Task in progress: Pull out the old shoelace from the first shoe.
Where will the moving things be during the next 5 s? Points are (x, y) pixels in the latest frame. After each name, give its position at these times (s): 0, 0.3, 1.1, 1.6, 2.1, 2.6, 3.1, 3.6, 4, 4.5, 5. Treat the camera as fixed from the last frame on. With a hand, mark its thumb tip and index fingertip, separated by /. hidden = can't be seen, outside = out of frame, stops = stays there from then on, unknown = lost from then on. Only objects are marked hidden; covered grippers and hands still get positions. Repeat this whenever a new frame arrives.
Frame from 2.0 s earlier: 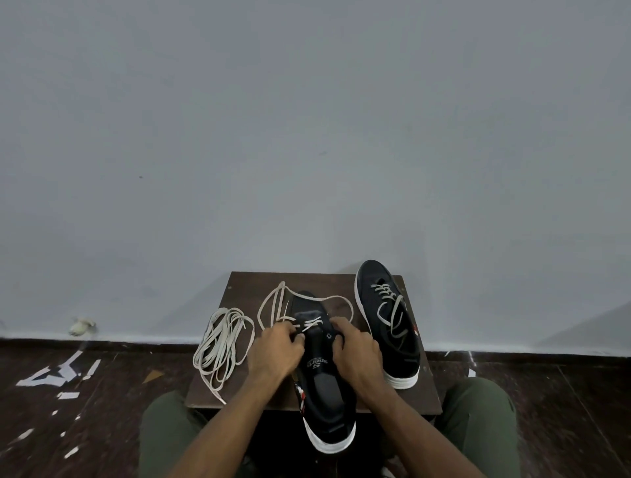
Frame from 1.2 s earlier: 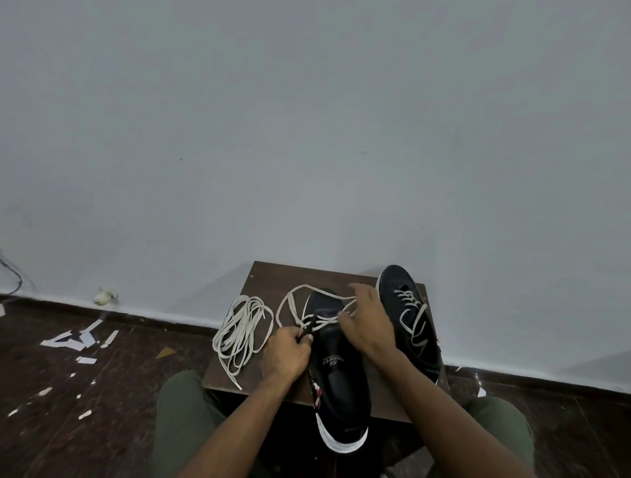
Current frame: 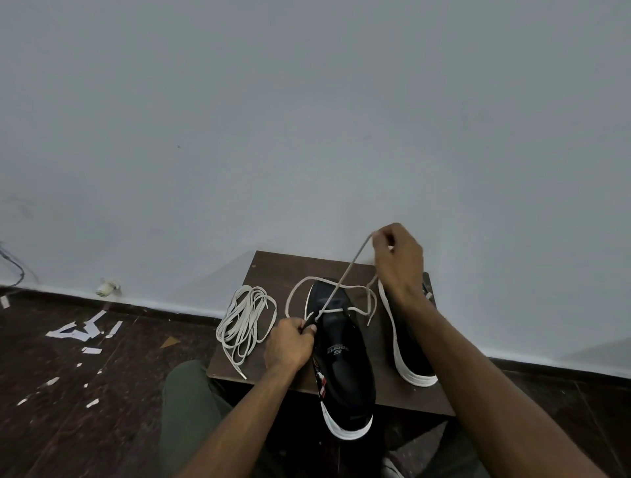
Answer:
old off-white shoelace: (340, 286) (328, 296) (335, 292) (364, 284) (351, 304) (380, 263) (423, 203) (428, 197) (408, 201) (395, 262) (395, 246)
left hand: (312, 324)/(310, 338) (314, 323)/(310, 337) (314, 324)/(311, 336) (314, 323)/(312, 334) (316, 324)/(311, 337) (316, 324)/(312, 338) (320, 323)/(316, 333) (447, 248)/(443, 246) (389, 200)/(386, 209) (432, 198)/(429, 205) (338, 261)/(338, 264)
right hand: (379, 233)/(374, 240) (349, 287)/(348, 261) (358, 309)/(356, 308) (391, 226)/(380, 230) (355, 304)/(358, 305) (385, 216)/(383, 228) (408, 119)/(415, 142) (416, 23)/(410, 49) (571, 170)/(557, 181) (385, 272)/(386, 225) (414, 247)/(418, 238)

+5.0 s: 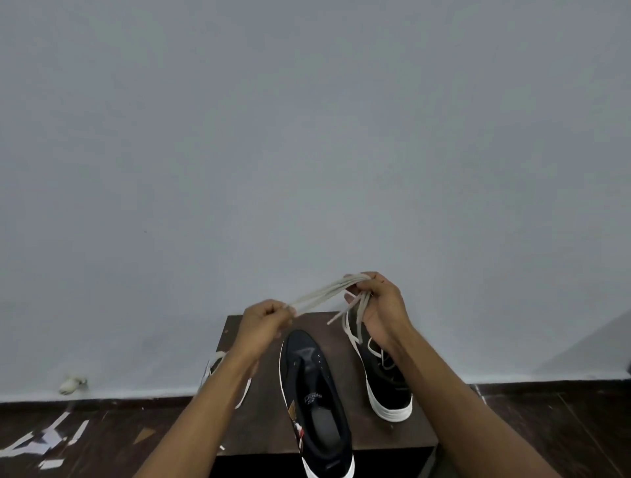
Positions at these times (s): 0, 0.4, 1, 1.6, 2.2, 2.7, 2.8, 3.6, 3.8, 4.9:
black sneaker with white sole: (314, 407) (314, 407) (314, 407) (314, 407) (314, 407) (314, 407) (314, 407) (312, 398) (311, 395) (297, 378)
old off-white shoelace: (340, 291) (314, 335) (301, 375) (302, 362) (319, 296) (301, 324) (294, 329) (264, 320) (259, 321) (252, 322)
left hand: (295, 311)/(294, 315) (318, 318)/(322, 300) (293, 368)/(300, 358) (298, 360)/(306, 343) (320, 312)/(327, 318) (280, 299)/(291, 300) (275, 307)/(286, 303) (275, 309)/(280, 300) (267, 334)/(277, 322) (291, 381)/(288, 347)
right hand: (357, 289)/(357, 281) (329, 284)/(323, 276) (319, 390)/(302, 367) (310, 372)/(312, 370) (333, 255)/(327, 253) (312, 328)/(309, 328) (302, 338)/(300, 335) (292, 368)/(290, 360) (292, 368)/(291, 362) (312, 358)/(310, 349)

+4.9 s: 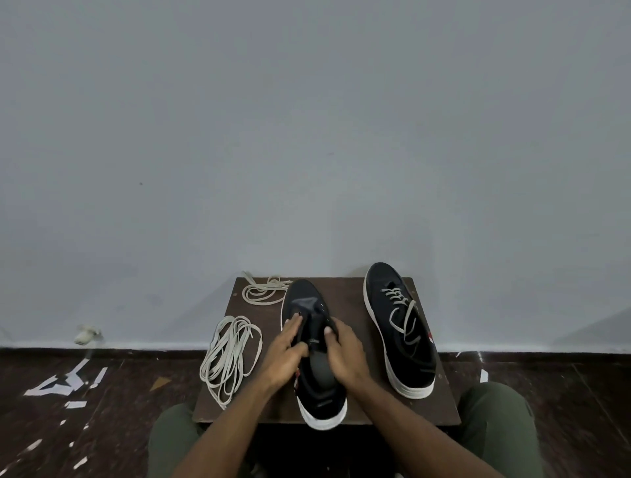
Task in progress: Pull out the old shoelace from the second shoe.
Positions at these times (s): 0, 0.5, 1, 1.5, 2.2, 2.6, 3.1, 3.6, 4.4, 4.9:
black sneaker with white sole: (313, 353) (305, 339) (310, 341) stops
black sneaker with white sole: (400, 328) (396, 326) (373, 339) (380, 350) (384, 351) (388, 351) stops
old off-white shoelace: (402, 310) (402, 310) (372, 321) (367, 314) (372, 309) (384, 318) (369, 311) (364, 309) (364, 308) (364, 313)
left hand: (306, 355)/(302, 316) (303, 332)/(302, 298) (373, 328)/(365, 334) (361, 270)/(361, 275) (354, 278)/(352, 272) (384, 324)/(379, 320) (373, 315)/(371, 320) (372, 316)/(379, 311) (357, 277)/(353, 281) (355, 323)/(358, 319)
right hand: (328, 330)/(325, 319) (388, 337)/(391, 336) (362, 392)/(355, 385) (384, 355)/(377, 351) (408, 265)/(409, 277) (405, 275)/(404, 284) (394, 345)/(396, 345) stops

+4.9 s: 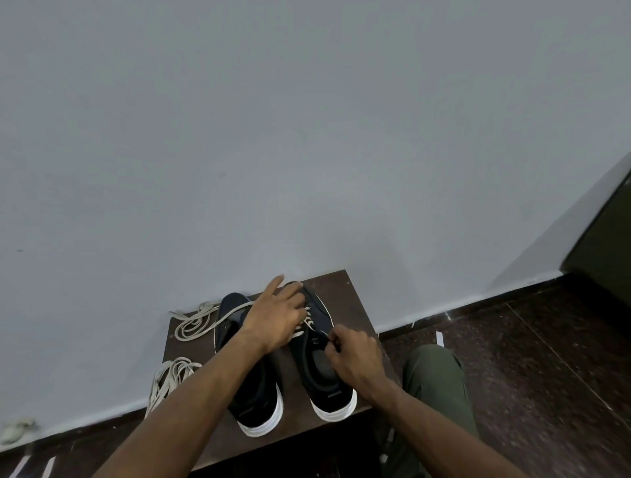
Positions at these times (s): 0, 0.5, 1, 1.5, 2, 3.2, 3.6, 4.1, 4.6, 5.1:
old off-white shoelace: (302, 317) (283, 315) (296, 316) (298, 314) (302, 317) (305, 315) (310, 316) (309, 311) (306, 313) (305, 314)
left hand: (290, 331)/(292, 326) (244, 249)/(243, 248) (296, 324)/(288, 326) (299, 340)/(298, 341) (299, 340)/(299, 345) (299, 342)/(301, 347) (299, 342)/(301, 349) (303, 316)/(301, 312) (295, 312)/(304, 308) (294, 313)/(305, 299)
right hand: (331, 342)/(333, 339) (331, 341)/(334, 340) (335, 339)/(340, 344) (320, 336)/(308, 315) (335, 314)/(334, 309) (334, 259)/(334, 263) (335, 271)/(332, 268) (322, 337)/(319, 326) (327, 334)/(325, 331) (328, 332)/(328, 334)

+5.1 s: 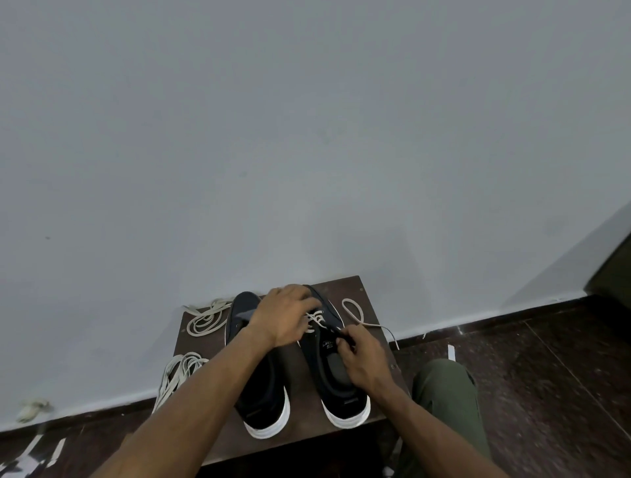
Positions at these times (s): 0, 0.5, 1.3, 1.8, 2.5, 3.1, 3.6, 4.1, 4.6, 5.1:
old off-white shoelace: (317, 318) (307, 315) (313, 320) (292, 315) (321, 317) (325, 319) (320, 317) (312, 319) (333, 318) (324, 318)
left hand: (306, 317)/(317, 303) (280, 291)/(280, 280) (308, 316)/(316, 306) (255, 227)/(252, 233) (313, 341)/(311, 338) (314, 341)/(313, 338) (313, 342)/(313, 340) (314, 342)/(312, 345) (313, 342)/(312, 344) (312, 331)/(309, 320)
right hand: (339, 338)/(339, 340) (339, 338)/(338, 338) (340, 338)/(339, 338) (340, 339)/(341, 340) (356, 346)/(346, 323) (361, 324)/(362, 323) (334, 296)/(335, 306) (326, 333)/(323, 322) (361, 241)/(361, 248) (332, 347)/(334, 327)

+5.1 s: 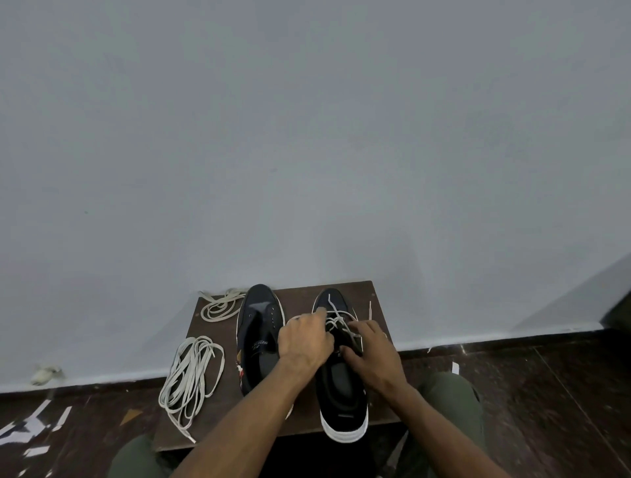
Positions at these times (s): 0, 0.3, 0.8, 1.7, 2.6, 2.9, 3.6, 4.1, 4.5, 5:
old off-white shoelace: (336, 317) (346, 318) (339, 318) (327, 316) (329, 320) (329, 320) (326, 316) (316, 315) (326, 316) (334, 311)
left hand: (323, 329)/(321, 317) (331, 318)/(332, 314) (332, 317)/(337, 314) (300, 277)/(302, 269) (324, 312)/(334, 303) (320, 299)/(317, 295) (325, 341)/(318, 335) (318, 345)/(313, 338) stops
right hand: (341, 347)/(345, 327) (354, 341)/(354, 330) (351, 347)/(356, 338) (355, 345)/(360, 352) (353, 344)/(359, 348) (355, 344)/(360, 349) (355, 347)/(357, 341) (332, 329)/(331, 323) (351, 314)/(355, 305) (361, 282)/(356, 288)

